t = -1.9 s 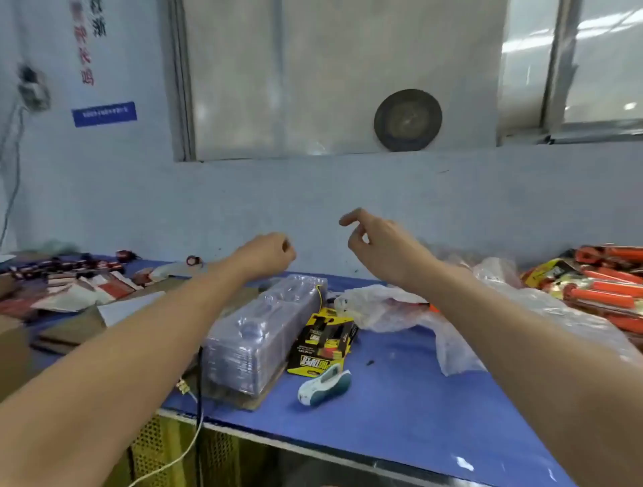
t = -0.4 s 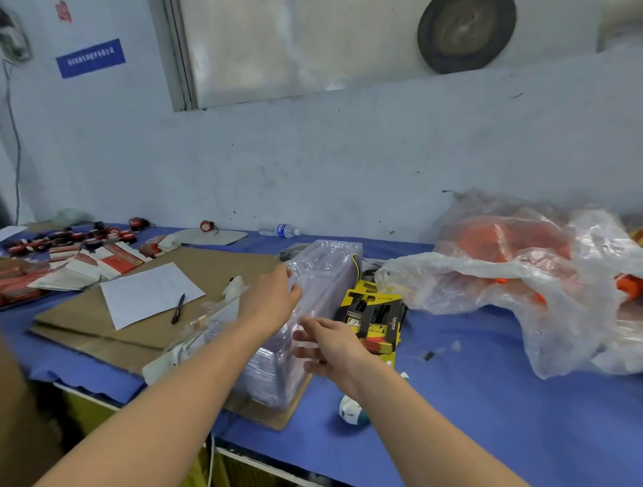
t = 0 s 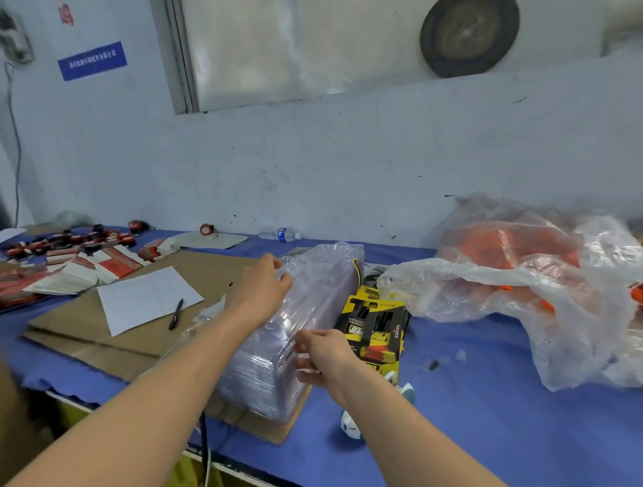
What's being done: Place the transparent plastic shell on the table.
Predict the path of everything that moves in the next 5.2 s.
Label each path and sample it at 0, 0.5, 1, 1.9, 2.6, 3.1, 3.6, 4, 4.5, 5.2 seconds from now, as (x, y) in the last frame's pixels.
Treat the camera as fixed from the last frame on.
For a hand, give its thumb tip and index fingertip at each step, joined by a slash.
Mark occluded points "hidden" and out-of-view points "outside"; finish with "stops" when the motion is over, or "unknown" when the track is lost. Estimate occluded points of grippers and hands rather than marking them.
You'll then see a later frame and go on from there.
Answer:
clear plastic clamshell: (294, 296) (305, 205) (454, 195) (556, 317) (635, 436) (533, 313) (296, 237) (292, 301) stops
left hand: (285, 271)/(277, 263) (268, 199)/(267, 198) (368, 201)/(375, 207) (463, 302)/(459, 299) (454, 355)/(458, 348) (390, 245)/(398, 246) (225, 293)/(235, 277) (300, 373)/(299, 349) (296, 328)/(291, 308) (291, 316)/(284, 308)
right hand: (293, 336)/(290, 341) (341, 273)/(359, 263) (516, 172)/(519, 147) outside outside outside/(622, 328) (368, 250)/(361, 214) (303, 343)/(297, 352) (292, 348)/(289, 360) (287, 351)/(288, 362)

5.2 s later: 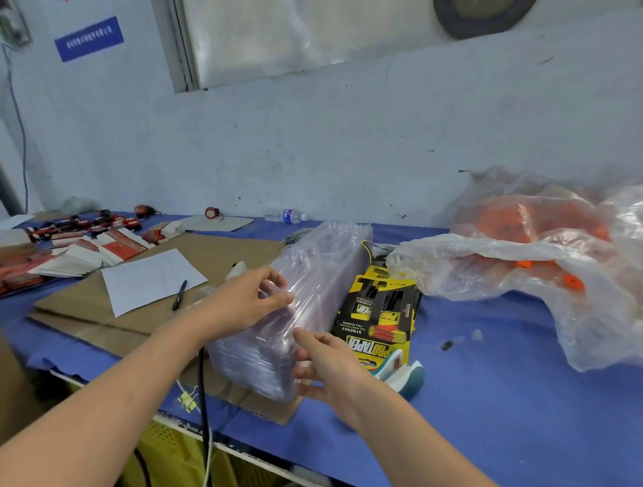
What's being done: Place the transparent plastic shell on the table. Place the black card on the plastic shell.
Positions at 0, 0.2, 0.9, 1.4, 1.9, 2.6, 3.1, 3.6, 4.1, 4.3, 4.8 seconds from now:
clear plastic clamshell: (298, 281) (298, 279) (287, 235) (363, 142) outside outside outside stops
black and yellow card: (377, 316) (377, 316) (377, 316) (377, 316) (377, 316) (377, 316) (377, 316) (394, 316) (393, 296) (389, 308) (636, 301)
left hand: (293, 293)/(286, 285) (295, 295)/(287, 285) (294, 253)/(286, 239) (329, 162)/(318, 153) (425, 152)/(448, 169) (521, 391)/(520, 398) (449, 329)/(438, 322) (411, 309)/(393, 302) (412, 309)/(406, 320) (409, 276)/(406, 284) (556, 268)/(568, 282)
right hand: (290, 330)/(292, 342) (296, 326)/(303, 321) (286, 282)/(276, 290) (349, 201)/(323, 215) outside outside outside/(626, 339) (535, 332)/(519, 308) (541, 332)/(525, 309) (548, 335)/(532, 310) outside

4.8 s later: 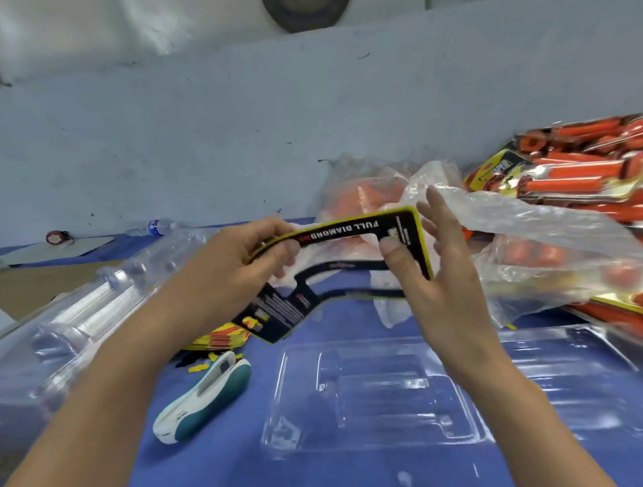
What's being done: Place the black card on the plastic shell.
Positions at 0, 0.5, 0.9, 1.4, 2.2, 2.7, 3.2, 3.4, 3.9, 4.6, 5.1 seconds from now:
black and yellow card: (332, 266) (375, 350) (370, 376) (364, 381) (354, 385) (363, 395) (366, 391) (370, 388) (369, 387) (371, 383) (374, 379)
left hand: (295, 245)/(302, 258) (337, 288)/(341, 298) (360, 334)/(357, 317) (395, 414)/(393, 353) (385, 378)/(381, 371) (356, 350)/(354, 330) (279, 364)/(288, 352) (283, 361)/(291, 345) (283, 361)/(296, 355) (288, 423)/(296, 369) (388, 404)/(392, 370)
right hand: (389, 239)/(422, 187) (441, 297)/(433, 293) (453, 319)/(441, 304) (457, 335)/(435, 324) (456, 336)/(442, 329) (456, 326)/(442, 318) (434, 335)/(426, 341) (437, 337)/(427, 348) (447, 333)/(437, 346) (458, 335)/(444, 344) (455, 331)/(442, 342)

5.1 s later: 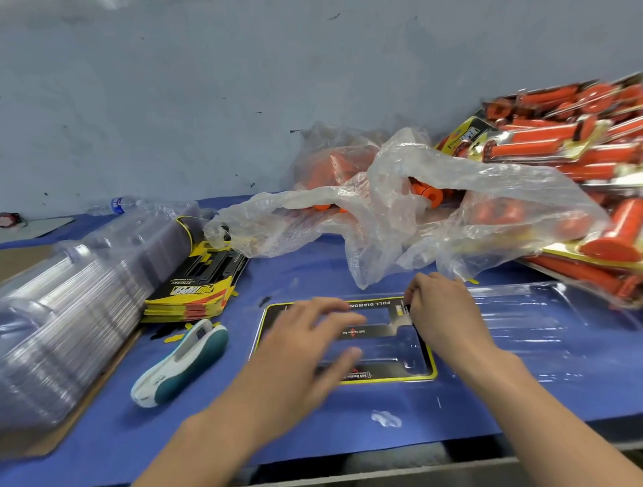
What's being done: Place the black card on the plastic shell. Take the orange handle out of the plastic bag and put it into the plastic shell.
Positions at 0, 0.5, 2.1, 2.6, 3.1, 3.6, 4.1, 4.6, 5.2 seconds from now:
black and yellow card: (350, 339) (337, 339) hidden hidden (332, 347) stops
orange handle grip: hidden hidden hidden hidden (312, 226) (303, 277) (358, 330) (380, 335) (372, 344)
left hand: (358, 350)/(362, 321) (416, 389)/(426, 365) unknown

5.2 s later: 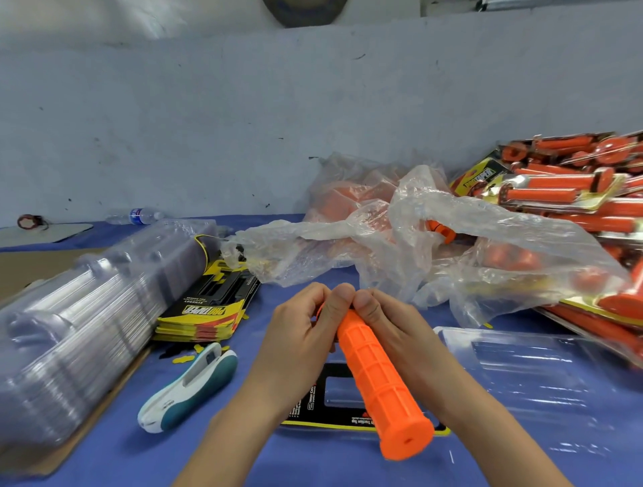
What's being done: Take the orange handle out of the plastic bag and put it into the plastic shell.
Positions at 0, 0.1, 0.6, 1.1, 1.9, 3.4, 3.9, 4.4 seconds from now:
orange handle grip: (380, 382) (363, 374) (367, 333) (346, 301) (356, 344) (372, 357) stops
left hand: (350, 282)/(340, 324) (348, 277)/(347, 312) (377, 320)/(359, 274) (317, 278)/(310, 284) (319, 319)/(306, 349) unknown
right hand: (351, 291)/(343, 322) (358, 288)/(348, 316) (370, 284)/(388, 285) (358, 300)/(361, 268) (411, 323)/(403, 311) unknown

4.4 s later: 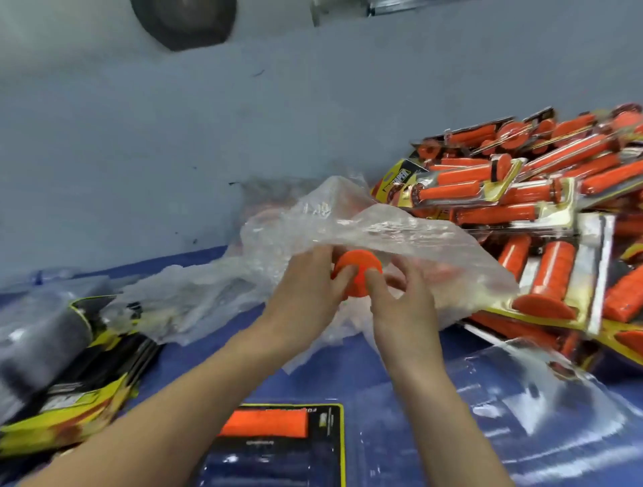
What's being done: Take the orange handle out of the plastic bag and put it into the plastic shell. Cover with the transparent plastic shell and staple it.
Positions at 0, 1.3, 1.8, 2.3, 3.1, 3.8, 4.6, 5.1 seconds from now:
clear plastic clamshell: (367, 442) (367, 442) (367, 442) (367, 442) (356, 437) (243, 460) (233, 438) (258, 438)
orange handle grip: (357, 272) (27, 480) (199, 483) outside outside stops
left hand: (356, 260)/(363, 262) (165, 426)/(182, 373) (226, 452)/(237, 416) outside/(268, 458) (130, 441)/(139, 435) (122, 482)/outside outside outside
right hand: (377, 262)/(383, 245) (221, 391)/(212, 369) (342, 353)/(332, 335) (361, 381)/(341, 365) outside outside outside (347, 485)/(374, 485)

